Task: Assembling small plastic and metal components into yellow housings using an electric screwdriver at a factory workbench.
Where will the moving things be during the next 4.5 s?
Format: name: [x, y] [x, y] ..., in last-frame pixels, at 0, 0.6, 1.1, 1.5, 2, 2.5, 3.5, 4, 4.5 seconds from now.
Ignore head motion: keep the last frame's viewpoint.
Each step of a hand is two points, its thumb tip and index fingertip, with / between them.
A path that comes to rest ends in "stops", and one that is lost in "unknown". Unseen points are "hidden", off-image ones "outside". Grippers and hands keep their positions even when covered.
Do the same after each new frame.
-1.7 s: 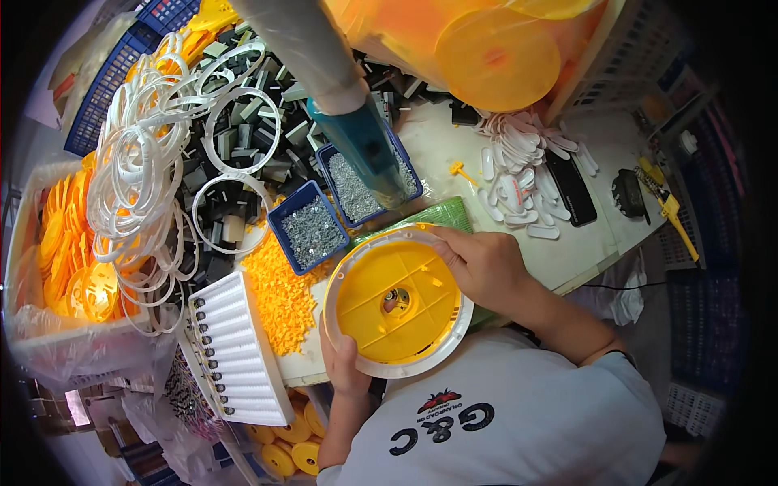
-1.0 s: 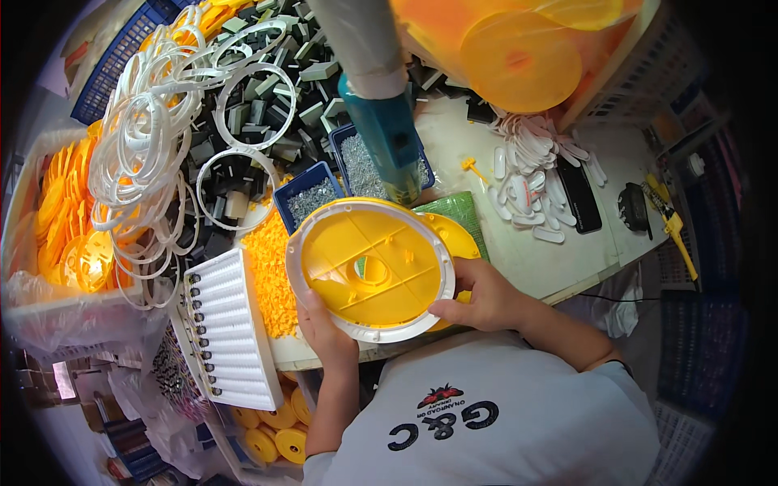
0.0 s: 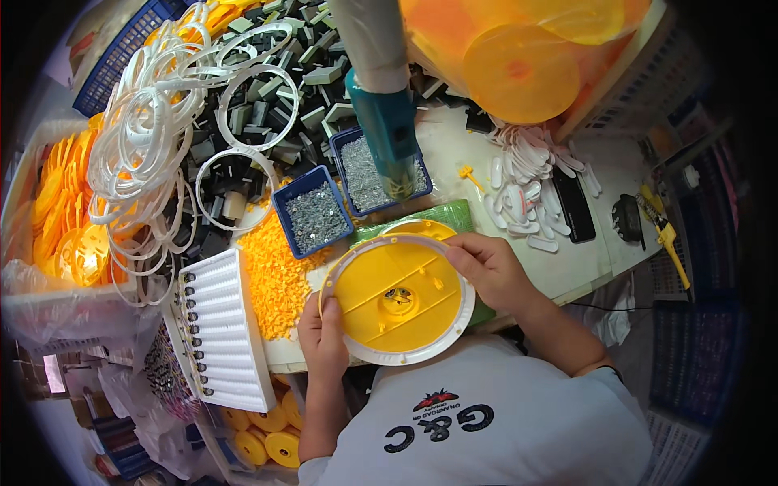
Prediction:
yellow round housing cover: [396, 299] [441, 296] [420, 278] [418, 277] [427, 281] [422, 305] hidden hidden hidden
yellow round base with battery compartment: [419, 231] [419, 231] [412, 237] [407, 242] [401, 248] [418, 276] stops
left hand: [329, 300]/[338, 281] [344, 288]/[339, 269] [372, 294]/[368, 271] [369, 293]/[368, 271] [403, 294]/[381, 275] [384, 314]/[369, 276] [398, 315]/[392, 290] [375, 182]/[371, 175] [358, 243]/[356, 235]
right hand: [447, 256]/[433, 248] [465, 302]/[458, 278] [436, 287]/[426, 261] [432, 289]/[420, 266] [452, 289]/[450, 258] [456, 284]/[445, 252] [402, 184]/[404, 178] [396, 175]/[395, 169] [451, 196]/[449, 188]

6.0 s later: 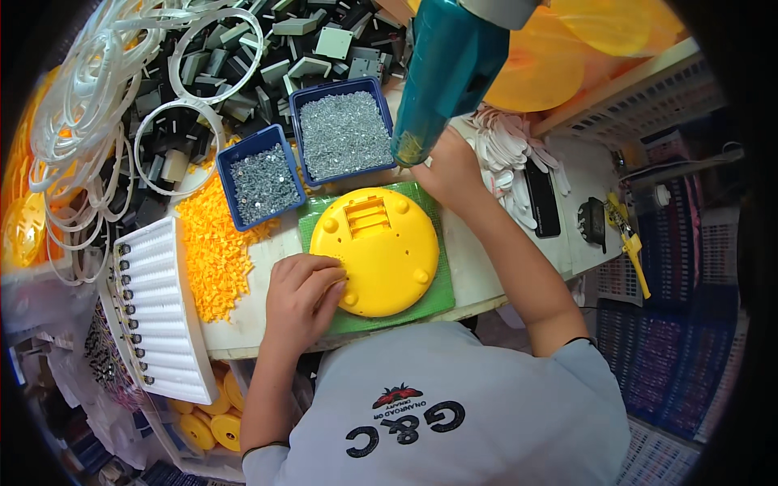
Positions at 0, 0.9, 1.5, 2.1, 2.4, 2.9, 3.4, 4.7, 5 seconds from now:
left hand: [340, 285]/[339, 276] [331, 152]/[325, 148] [331, 184]/[326, 183] [341, 198]/[339, 200] [333, 201]/[330, 198] [331, 203]/[328, 203] [329, 212]/[326, 205] [303, 208]/[300, 204] [301, 266]/[301, 259]
right hand: [408, 156]/[409, 145] [359, 127]/[361, 124] [371, 129]/[375, 124] [383, 139]/[384, 134] [389, 155]/[388, 149] [400, 198]/[396, 194] [391, 160]/[387, 156] [448, 236]/[451, 231] [451, 241]/[453, 238]

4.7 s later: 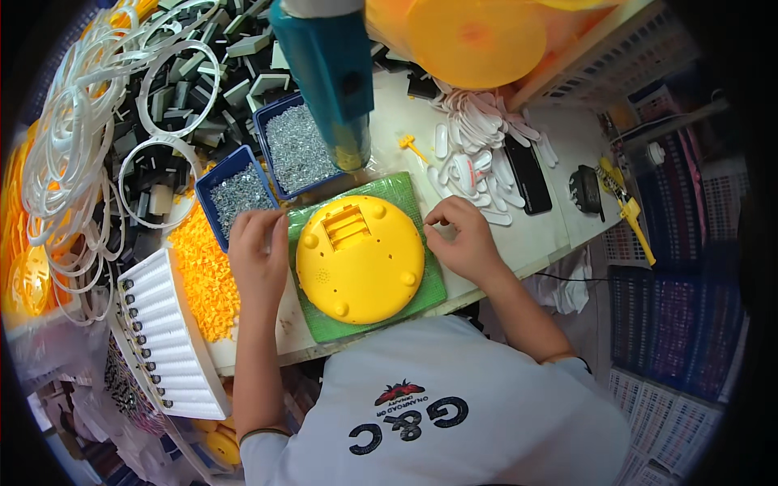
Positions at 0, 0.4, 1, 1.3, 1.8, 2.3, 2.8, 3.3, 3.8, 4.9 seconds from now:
teal electric screwdriver: [331, 75] [331, 75] [331, 75] [331, 75] [331, 75] [331, 75] [331, 75] [331, 75] [331, 75] [439, 125]
left hand: [283, 222]/[279, 218] [290, 278]/[290, 271] [297, 279]/[295, 268] [295, 283]/[295, 269] [282, 197]/[279, 183] [294, 162]/[287, 158] [296, 244]/[287, 241] [349, 327]/[345, 324] [345, 328]/[341, 325] [374, 215]/[353, 196]
right hand: [432, 228]/[434, 222] [435, 232]/[437, 229] [432, 234]/[429, 229] [427, 237]/[425, 231] [433, 234]/[429, 224] [332, 156]/[332, 144] [357, 159]/[354, 153] [427, 292]/[428, 284] [417, 300]/[421, 291] [430, 180]/[344, 150]

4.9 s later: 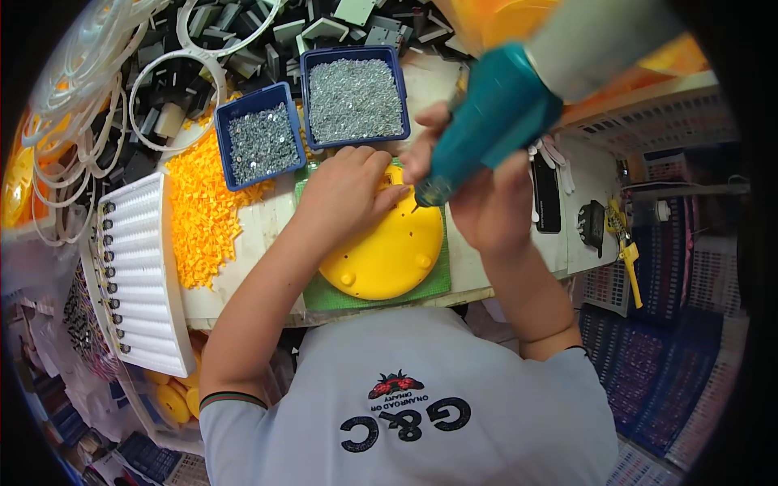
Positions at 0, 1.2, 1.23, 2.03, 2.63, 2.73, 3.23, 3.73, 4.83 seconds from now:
teal electric screwdriver: [489, 122] [467, 232] [457, 233] [493, 179] [389, 178] [382, 180] [439, 97] [377, 118] [437, 121]
left hand: [400, 190]/[381, 166] [399, 188]/[384, 164] [402, 188]/[386, 165] [348, 219]/[327, 185] [346, 232]/[310, 196] [346, 232]/[311, 194] [355, 202]/[330, 160] [357, 197]/[335, 156] [407, 195]/[385, 168]
right hand: [527, 161]/[412, 110] [459, 231]/[346, 229] [445, 236]/[340, 232] [545, 204]/[374, 160] [382, 187]/[286, 204] [373, 192]/[288, 208] [489, 101]/[342, 94] [402, 108]/[311, 134] [472, 133]/[398, 106]

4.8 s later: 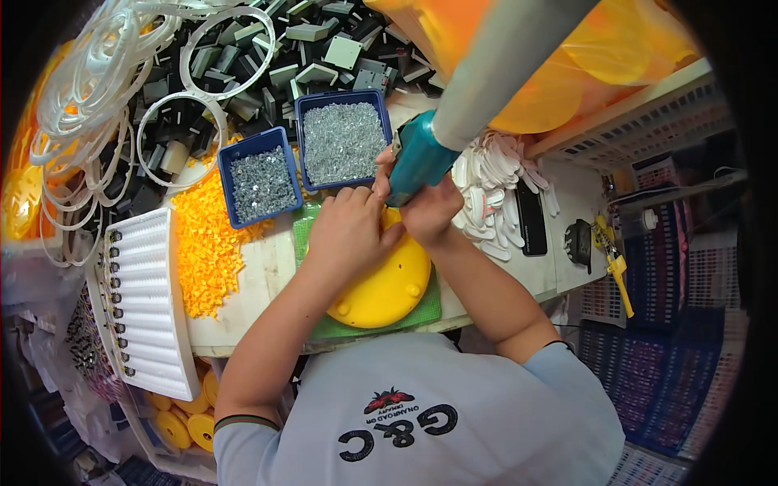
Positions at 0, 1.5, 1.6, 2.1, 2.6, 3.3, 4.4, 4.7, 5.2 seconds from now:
yellow round base with battery compartment: [377, 270] [367, 263] [368, 262] [367, 258] [366, 261] [365, 259] [358, 264] [359, 262] [357, 273]
teal electric screwdriver: [421, 158] [526, 294] [521, 299] [461, 309] [466, 320] [391, 341] [382, 267] [370, 277] [336, 198]
left hand: [396, 229]/[375, 204] [394, 295]/[401, 264] [391, 309]/[396, 272] [396, 304]/[397, 273] [359, 324]/[368, 276] [355, 318]/[360, 273] [352, 322]/[342, 287] stops
right hand: [449, 170]/[383, 148] [546, 312]/[469, 254] [543, 312]/[466, 262] [484, 323]/[420, 282] [499, 335]/[403, 283] [404, 344]/[339, 307] [427, 288]/[334, 241] [403, 289]/[329, 257] [387, 202]/[297, 184]

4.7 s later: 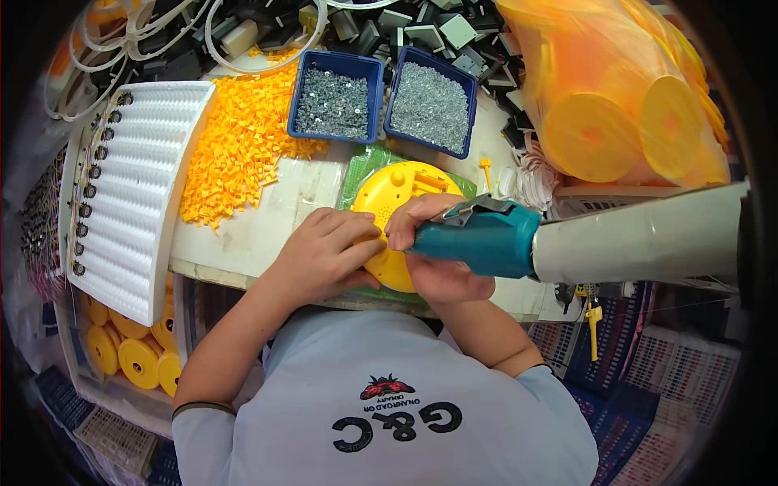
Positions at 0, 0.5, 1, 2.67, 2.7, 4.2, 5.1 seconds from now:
yellow round base with battery compartment: [405, 224] [398, 234] [403, 237] [381, 273] [381, 275] [118, 251] hidden
teal electric screwdriver: [477, 237] [474, 151] [475, 145] [565, 127] [565, 127] [565, 127] hidden
left hand: [372, 283]/[381, 244] [374, 283]/[383, 244] [374, 280]/[387, 240] [342, 319]/[365, 315] [341, 321]/[364, 315] [133, 269]/[124, 269] [113, 187]/[100, 187]
right hand: [491, 260]/[417, 204] [506, 177]/[412, 119] [501, 175]/[419, 106] [416, 337]/[425, 308] [421, 335]/[432, 301] [308, 259]/[277, 198] [326, 272]/[300, 207]

